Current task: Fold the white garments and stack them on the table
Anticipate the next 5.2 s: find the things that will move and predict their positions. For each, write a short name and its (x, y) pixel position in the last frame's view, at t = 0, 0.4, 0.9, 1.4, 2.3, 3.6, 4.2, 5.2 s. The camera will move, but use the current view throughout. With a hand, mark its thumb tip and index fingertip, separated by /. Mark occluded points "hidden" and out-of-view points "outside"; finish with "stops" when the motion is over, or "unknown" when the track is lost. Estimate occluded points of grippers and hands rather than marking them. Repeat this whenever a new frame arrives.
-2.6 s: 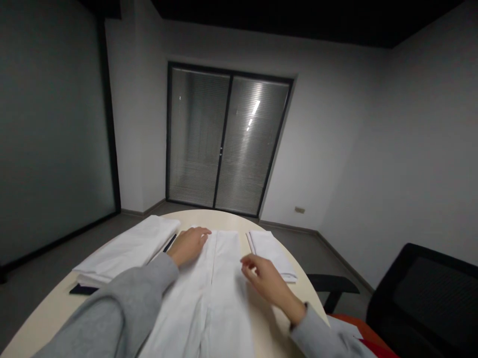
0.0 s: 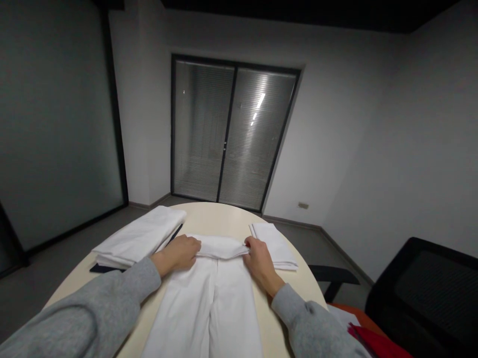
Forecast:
white garment: (213, 296) (212, 283) (213, 277) (212, 285) (213, 284) (212, 286) (216, 286) (204, 328)
right hand: (251, 250)/(245, 246) (237, 225)/(240, 222) (234, 232)/(236, 230) (240, 244)/(239, 245) (241, 249)/(237, 246) (245, 252)/(235, 246) (252, 246)/(242, 243) outside/(232, 322)

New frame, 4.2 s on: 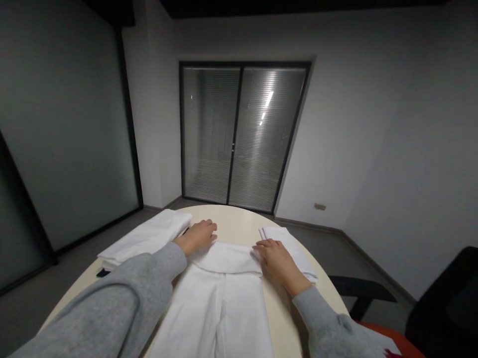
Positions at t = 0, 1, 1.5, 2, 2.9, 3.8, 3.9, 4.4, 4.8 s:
white garment: (220, 298) outside outside outside (204, 328) (206, 333) (204, 326) (210, 322) (210, 335)
left hand: (212, 237)/(215, 233) outside/(198, 329) unknown
right hand: (261, 253)/(250, 249) outside/(236, 347) unknown

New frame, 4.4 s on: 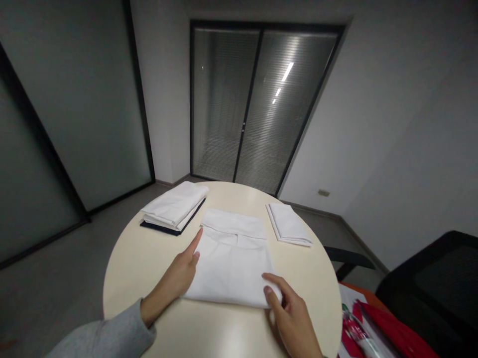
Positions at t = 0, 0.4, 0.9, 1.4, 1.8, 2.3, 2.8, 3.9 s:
white garment: (233, 257) (233, 264) (235, 265) (234, 272) (234, 274) (232, 267) (229, 270) (234, 260)
left hand: (201, 251)/(199, 230) (199, 251)/(200, 230) (198, 270)/(190, 240) (189, 283)/(208, 267) (211, 280)/(218, 264) (222, 292)/(233, 266) (205, 225)/(207, 214) (235, 236)/(239, 224)
right hand: (266, 286)/(263, 277) (267, 300)/(267, 277) (274, 300)/(266, 287) unknown

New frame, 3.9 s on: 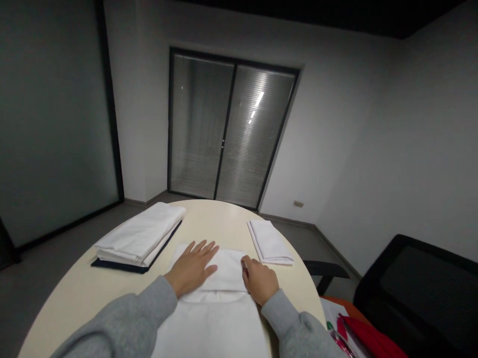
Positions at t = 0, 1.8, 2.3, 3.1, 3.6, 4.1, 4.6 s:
white garment: (213, 296) (200, 321) (205, 322) (205, 315) (217, 321) stops
right hand: (248, 270)/(244, 264) (221, 334)/(220, 336) (217, 342)/(211, 346) (225, 346)/(220, 316) outside/(212, 337) outside (211, 350)/(219, 295)

